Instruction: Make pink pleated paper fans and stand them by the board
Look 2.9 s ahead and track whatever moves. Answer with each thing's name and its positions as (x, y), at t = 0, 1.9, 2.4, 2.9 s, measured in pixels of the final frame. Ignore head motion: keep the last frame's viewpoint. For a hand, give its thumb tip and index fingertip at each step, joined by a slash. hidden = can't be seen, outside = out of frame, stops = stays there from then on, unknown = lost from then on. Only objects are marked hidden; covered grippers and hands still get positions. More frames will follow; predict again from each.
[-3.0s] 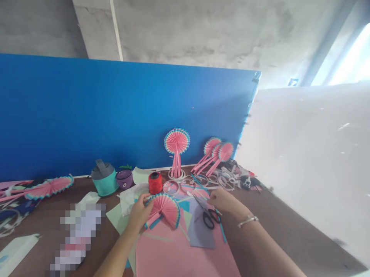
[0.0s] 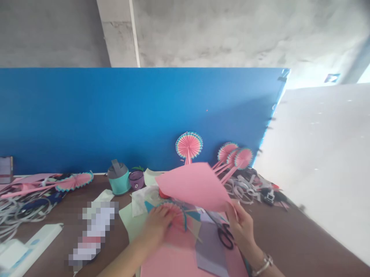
pink paper sheet: (194, 186) (183, 228) (184, 223) (180, 207)
half-open pink pleated fan with blue trim: (172, 214) (134, 215) stops
left hand: (166, 224)/(176, 215) (167, 214)/(171, 208) unknown
right hand: (225, 207)/(220, 201) (209, 204)/(198, 210) (193, 215)/(204, 225) (192, 197)/(197, 207)

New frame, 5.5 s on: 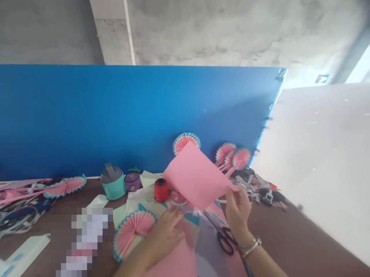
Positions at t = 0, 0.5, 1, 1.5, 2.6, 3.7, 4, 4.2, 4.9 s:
pink paper sheet: (198, 175) (185, 196) (188, 200) (184, 201) (180, 201) (182, 196) stops
red thread spool: (161, 189) (161, 189) (161, 189) (161, 189) (153, 193) stops
right hand: (226, 189)/(225, 189) (224, 199)/(223, 198) (223, 226)/(215, 224) (213, 236)/(212, 235) (211, 236)/(196, 226) (209, 225)/(204, 227) (210, 231)/(201, 231) (204, 234)/(200, 235) (202, 227)/(205, 235)

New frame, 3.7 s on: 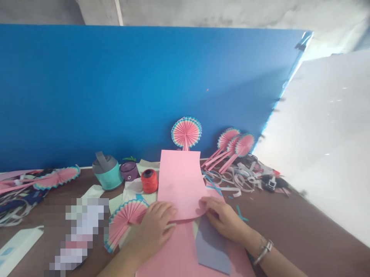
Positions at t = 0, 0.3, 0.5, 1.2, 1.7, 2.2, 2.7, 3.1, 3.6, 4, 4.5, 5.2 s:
left hand: (168, 227)/(178, 214) (168, 224)/(176, 226) (171, 223)/(174, 230) (167, 219)/(168, 227) (166, 217)/(169, 222) (168, 220)/(182, 211) (175, 224)/(192, 221) (173, 225)/(192, 221) (173, 226)/(191, 222) (175, 224)/(194, 221) (171, 225)/(189, 223) (168, 219)/(180, 209)
right hand: (210, 214)/(205, 215) (211, 219)/(202, 219) (205, 222)/(201, 223) (203, 215)/(206, 223) (206, 216)/(207, 222) (207, 218)/(206, 221) (208, 216)/(209, 220) (212, 216)/(214, 221) (212, 217)/(214, 222) (199, 217)/(200, 206) (207, 218)/(211, 191) (186, 220)/(186, 222)

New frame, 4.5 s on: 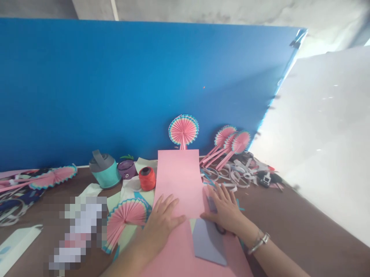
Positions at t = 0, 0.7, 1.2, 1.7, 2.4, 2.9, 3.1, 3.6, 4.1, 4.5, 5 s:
left hand: (168, 221)/(186, 218) (166, 215)/(177, 205) (161, 216)/(169, 204) (160, 212)/(168, 206) (149, 217)/(161, 209) (178, 246)/(182, 226) (177, 246)/(181, 226) (181, 242)/(173, 220) (175, 245)/(173, 217) (173, 243)/(172, 216) (178, 243)/(165, 217)
right hand: (204, 214)/(207, 187) (183, 215)/(183, 217) (181, 212)/(181, 218) (181, 211)/(182, 218) (181, 211)/(182, 217) (181, 212)/(182, 218) (181, 212)/(183, 218) (182, 212)/(182, 217) (188, 209)/(188, 215) (187, 212)/(187, 215) (183, 220)/(187, 225)

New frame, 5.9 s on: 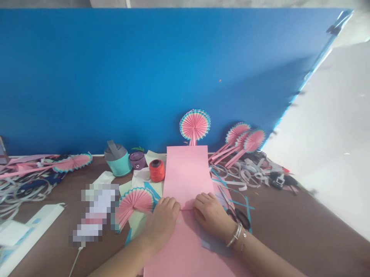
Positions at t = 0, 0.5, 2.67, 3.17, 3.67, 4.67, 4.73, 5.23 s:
white tissue: (141, 176) (140, 177) hidden hidden (169, 164) (141, 160) stops
left hand: (172, 211)/(178, 215) (148, 187)/(151, 184) unknown

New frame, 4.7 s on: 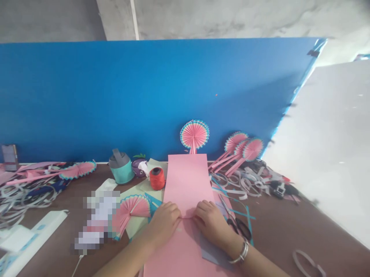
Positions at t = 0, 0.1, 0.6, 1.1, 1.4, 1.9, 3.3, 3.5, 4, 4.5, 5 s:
white tissue: (143, 168) (143, 168) (143, 168) (140, 174) (141, 178) stops
left hand: (180, 217)/(181, 224) (179, 216)/(180, 223) (174, 217)/(177, 223) (145, 170)/(149, 169) (166, 195)/(167, 190) (174, 216)/(176, 222) (172, 215)/(190, 209) (173, 218)/(194, 216) stops
right hand: (195, 215)/(194, 219) (195, 215)/(195, 220) (197, 214)/(198, 219) (197, 213)/(198, 218) (196, 214)/(198, 220) (199, 214)/(201, 219) (202, 209)/(205, 215) (201, 209)/(205, 214) (207, 205)/(211, 209) (199, 213)/(206, 190) (214, 208)/(216, 184)

